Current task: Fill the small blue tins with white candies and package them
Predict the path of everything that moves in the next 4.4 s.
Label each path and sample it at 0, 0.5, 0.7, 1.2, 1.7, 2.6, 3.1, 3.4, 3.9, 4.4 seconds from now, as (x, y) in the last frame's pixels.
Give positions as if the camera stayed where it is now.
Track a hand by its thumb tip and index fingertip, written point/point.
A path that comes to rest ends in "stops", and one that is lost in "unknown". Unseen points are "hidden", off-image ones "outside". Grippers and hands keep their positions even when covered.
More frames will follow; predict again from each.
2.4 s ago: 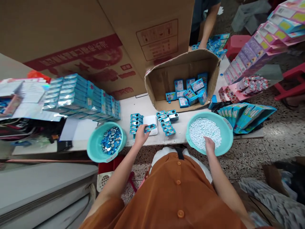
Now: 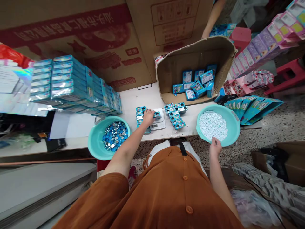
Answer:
small blue candy tin: (156, 115) (190, 113) (209, 119) (215, 123) (184, 116) (154, 113) (155, 114) (155, 114) (155, 114) (159, 113)
left hand: (155, 119)/(156, 113) (189, 119)/(192, 110) (203, 121)/(209, 115) (211, 126)/(216, 120) (186, 120)/(182, 114) (155, 116)/(154, 111) (154, 118)/(151, 111) (152, 118)/(149, 111) (151, 119)/(150, 111) (160, 116)/(161, 110)
right hand: (213, 139)/(212, 138) (222, 126)/(216, 125) (221, 123)/(215, 121) (216, 125)/(215, 122) (222, 127)/(217, 126) (217, 135)/(212, 134) (216, 138)/(212, 137) (214, 138)/(211, 137) (213, 140)/(210, 139) (213, 140)/(209, 139)

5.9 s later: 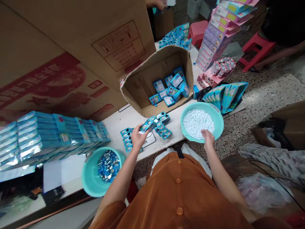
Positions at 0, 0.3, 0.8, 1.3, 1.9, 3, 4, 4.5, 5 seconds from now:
small blue candy tin: (147, 126) (139, 130) stops
left hand: (150, 129)/(145, 125) (140, 133)/(137, 129) (138, 135)/(133, 127) (129, 138)/(125, 132) (134, 135)/(131, 129) (145, 151)/(141, 147) (131, 152)/(129, 147) (125, 146)/(123, 141) (127, 147)/(125, 142)
right hand: (206, 130)/(202, 130) (206, 130)/(203, 131) (202, 137)/(200, 137) (194, 139)/(192, 139) (198, 144)/(196, 143) (187, 128)/(188, 129) (176, 137)/(176, 137) (142, 130)/(142, 129) (144, 131)/(146, 128)

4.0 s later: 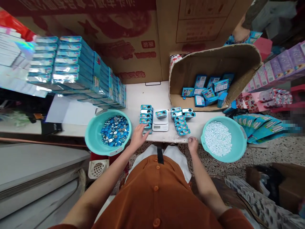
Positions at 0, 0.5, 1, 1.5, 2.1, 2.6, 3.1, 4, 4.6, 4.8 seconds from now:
left hand: (149, 131)/(149, 125) (146, 122)/(146, 116) (147, 123)/(146, 118) (160, 116)/(161, 114) (161, 114)/(162, 114) (164, 117)/(164, 111) (157, 120)/(157, 115) (154, 122)/(154, 112) (156, 122)/(155, 112) (162, 123)/(162, 114)
right hand: (191, 139)/(189, 139) (169, 116)/(168, 114) (170, 118)/(171, 116) (178, 125)/(178, 124) (181, 128)/(181, 127) (182, 129)/(181, 128) (178, 128)/(177, 127) (181, 136)/(181, 134) stops

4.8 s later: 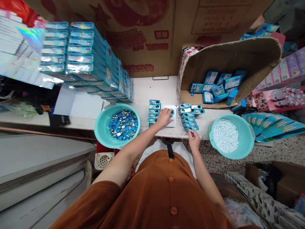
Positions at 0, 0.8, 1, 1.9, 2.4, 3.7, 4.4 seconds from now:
small blue candy tin: (169, 113) (153, 127) stops
left hand: (171, 118)/(171, 110) (149, 132)/(155, 126) (151, 131)/(156, 126) (154, 127)/(159, 124) (153, 134)/(148, 129) (148, 128)/(147, 125) (147, 131)/(147, 131)
right hand: (190, 132)/(189, 131) (184, 129)/(183, 128) (184, 130)/(184, 129) (182, 131)/(181, 130) (156, 129)/(155, 123) (154, 126)/(157, 120) (154, 124)/(160, 124)

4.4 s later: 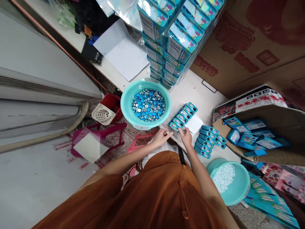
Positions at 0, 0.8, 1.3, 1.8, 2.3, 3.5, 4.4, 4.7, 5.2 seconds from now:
handful of small blue round caps: hidden hidden hidden (159, 106) (150, 106) (163, 112) (155, 108) (156, 108) (158, 110)
left hand: (171, 132)/(169, 130) (164, 108)/(163, 102) (165, 106)/(163, 102) (162, 108)/(163, 106) (156, 102)/(156, 105) (168, 109)/(163, 111) (157, 105)/(156, 105) (158, 104)/(157, 105) (161, 105)/(160, 106)
right hand: (179, 129)/(183, 131) (191, 140)/(189, 140) (191, 142)/(188, 143) (190, 146)/(187, 146) (192, 153)/(188, 153) (167, 114)/(168, 113) (193, 113)/(193, 109) (192, 117)/(192, 110) (194, 113)/(193, 108)

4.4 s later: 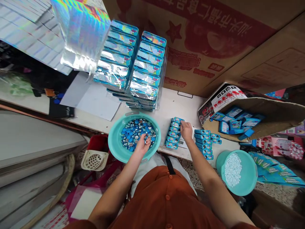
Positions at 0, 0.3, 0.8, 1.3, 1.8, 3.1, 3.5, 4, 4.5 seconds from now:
handful of small blue round caps: (146, 138) (147, 138) (150, 139) (160, 144) (158, 143) (159, 140) (158, 140) (159, 137) (173, 131)
left hand: (147, 134)/(146, 135) (148, 133)/(147, 135) (150, 134)/(150, 135) (163, 139)/(162, 140) (161, 141)/(159, 142) (161, 138)/(159, 140) (160, 139)/(159, 140) (161, 135)/(159, 137) (177, 131)/(176, 131)
right hand: (182, 126)/(180, 121) (183, 129)/(180, 122) (183, 125)/(180, 121) (165, 144)/(163, 143) (182, 129)/(179, 127) (182, 127)/(181, 126) (180, 126)/(183, 123) stops

